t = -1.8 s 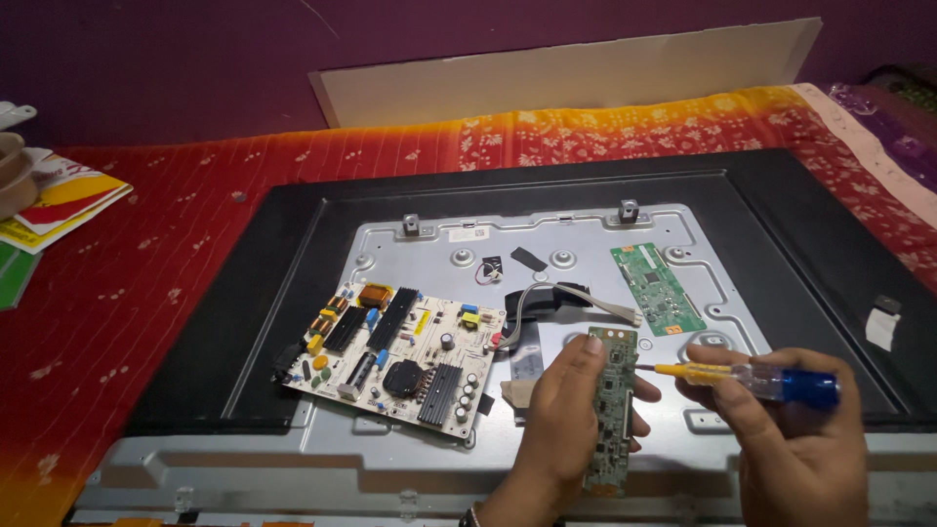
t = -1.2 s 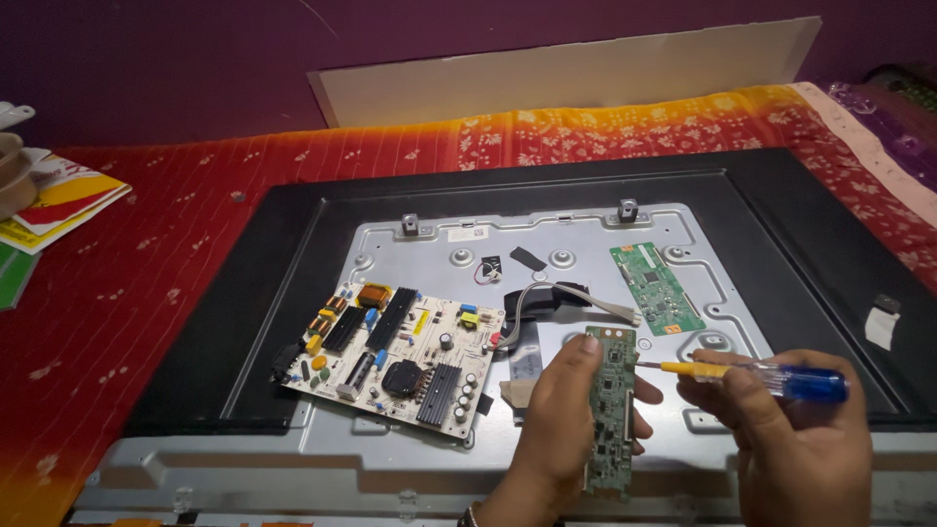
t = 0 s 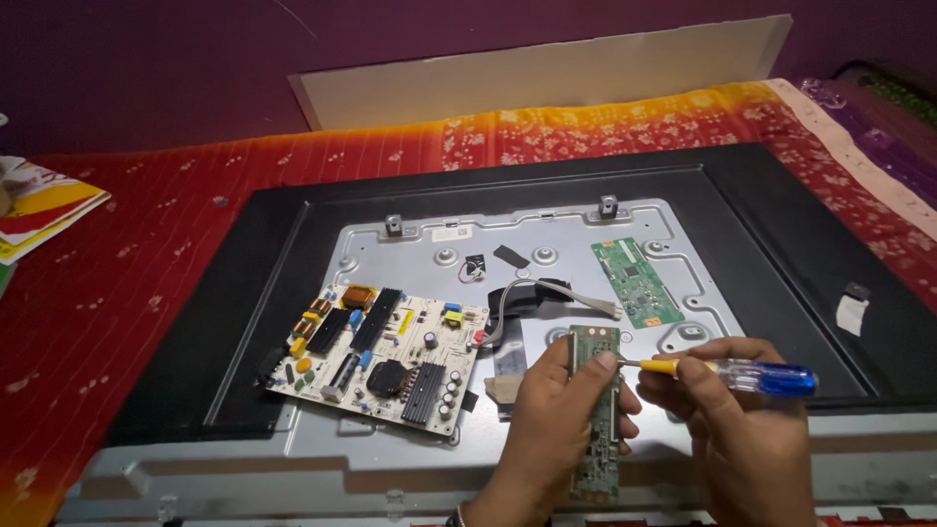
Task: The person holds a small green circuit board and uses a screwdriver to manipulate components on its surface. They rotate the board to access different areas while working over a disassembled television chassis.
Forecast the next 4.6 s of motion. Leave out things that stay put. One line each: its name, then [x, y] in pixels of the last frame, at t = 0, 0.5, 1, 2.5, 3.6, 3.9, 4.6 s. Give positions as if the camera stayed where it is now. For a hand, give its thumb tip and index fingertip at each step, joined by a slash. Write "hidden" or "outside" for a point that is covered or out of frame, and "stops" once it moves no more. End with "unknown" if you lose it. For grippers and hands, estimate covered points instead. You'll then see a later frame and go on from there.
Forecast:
blue and yellow screwdriver: [720, 373] [754, 378] [724, 387] [717, 381] [711, 383] [702, 379] [706, 376]
left hand: [605, 353]/[613, 365] [599, 350]/[599, 356] [571, 342]/[604, 358] [577, 349]/[602, 357] [601, 354]/[604, 365] [593, 349]/[600, 354] [566, 344]/[597, 353]
right hand: [695, 366]/[702, 352] [720, 366]/[737, 357] [689, 389]/[706, 358] [692, 389]/[705, 366] [685, 393]/[701, 368] [679, 384]/[689, 365] [709, 372]/[691, 355]

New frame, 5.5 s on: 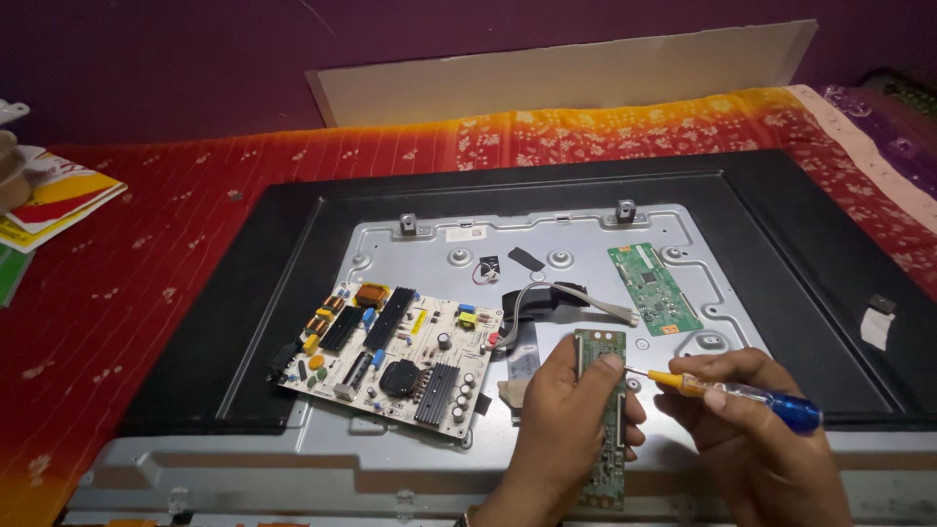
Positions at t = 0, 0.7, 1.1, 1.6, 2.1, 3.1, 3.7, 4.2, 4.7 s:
blue and yellow screwdriver: [726, 392] [728, 390] [752, 404] [759, 410] [759, 408] [730, 397] stops
left hand: [611, 356]/[619, 360] [610, 357]/[616, 358] [618, 359]/[616, 365] [604, 367]/[602, 372] [603, 362]/[601, 372] [573, 350]/[608, 367] [582, 352]/[620, 365] [585, 353]/[623, 370] [603, 365]/[624, 372]
right hand: [718, 393]/[706, 373] [719, 393]/[712, 371] [744, 404]/[731, 383] [750, 408]/[731, 391] [743, 412]/[722, 387] [747, 378]/[687, 374] [744, 373]/[686, 376] [748, 375]/[693, 374] [743, 377]/[684, 380]

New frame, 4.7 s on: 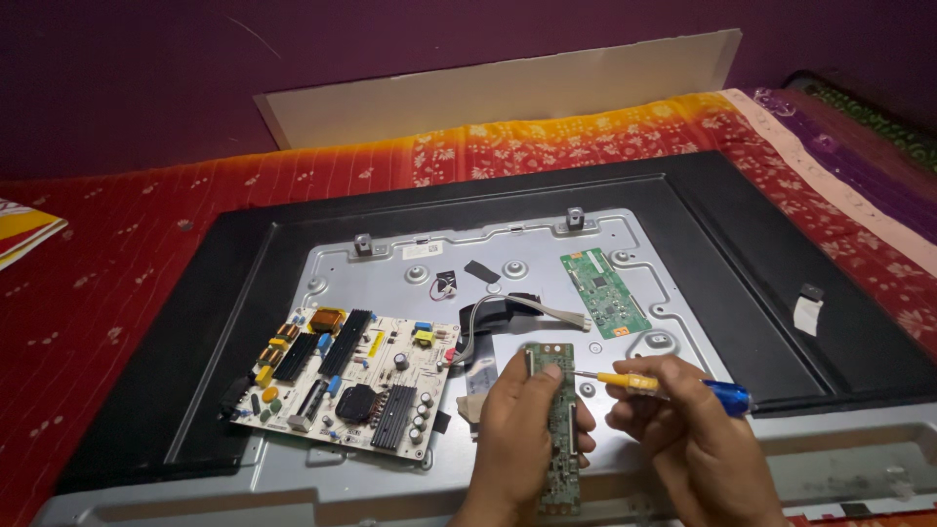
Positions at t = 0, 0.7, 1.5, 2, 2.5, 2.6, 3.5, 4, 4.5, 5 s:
narrow green circuit board: [558, 427] [558, 427] [551, 414] [550, 397] [549, 384] [547, 384] [523, 376] [546, 377] [554, 373] [549, 369]
blue and yellow screwdriver: [665, 386] [657, 392] [647, 402] [734, 357] [643, 398] [639, 397] [628, 429] [633, 418] [669, 389] [703, 379]
left hand: [547, 365]/[569, 369] [521, 350]/[567, 374] [497, 348]/[562, 366] [512, 350]/[563, 343] [508, 344]/[551, 341] [505, 346]/[547, 340] [480, 346]/[537, 345] [512, 354]/[533, 332] [515, 354]/[545, 340] [528, 360]/[539, 333]
right hand: [677, 365]/[627, 372] [655, 378]/[616, 376] [642, 383]/[607, 386] [774, 337]/[714, 334] [628, 395]/[606, 384] [629, 393]/[606, 384] [615, 451]/[590, 393] [612, 424]/[606, 386] [649, 386]/[638, 355] [716, 364]/[667, 363]

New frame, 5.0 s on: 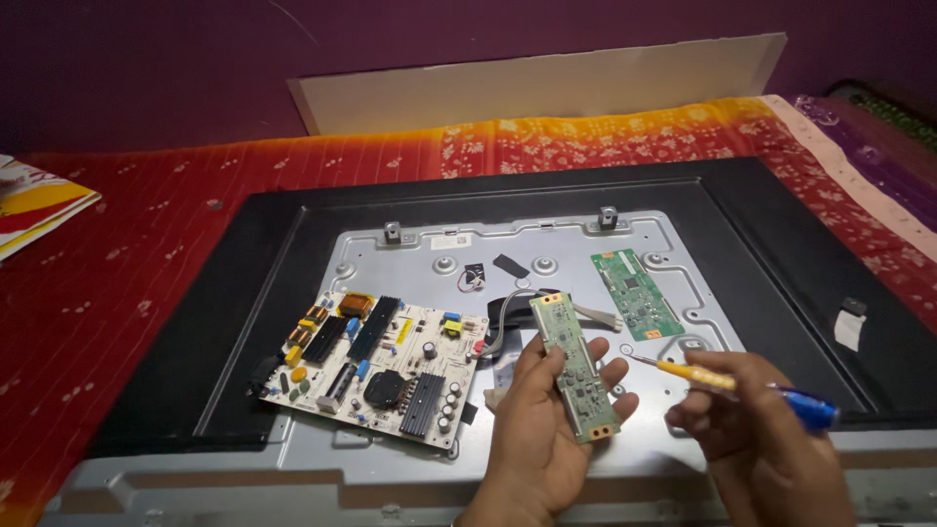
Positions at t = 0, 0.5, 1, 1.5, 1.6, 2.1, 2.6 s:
blue and yellow screwdriver: [735, 386] [697, 406] [681, 407] [687, 408] [687, 410] [691, 432] [686, 450]
left hand: [556, 356]/[567, 330] [579, 389]/[568, 323] [579, 387]/[567, 325] [574, 386]/[567, 339] [572, 387]/[569, 341] [555, 376]/[567, 348] [557, 374]/[577, 351]
right hand: [751, 372]/[697, 368] [661, 413]/[663, 395] [641, 413]/[648, 395] [650, 411]/[656, 393] [653, 417]/[657, 397] [654, 439]/[649, 407] [649, 454]/[647, 423]

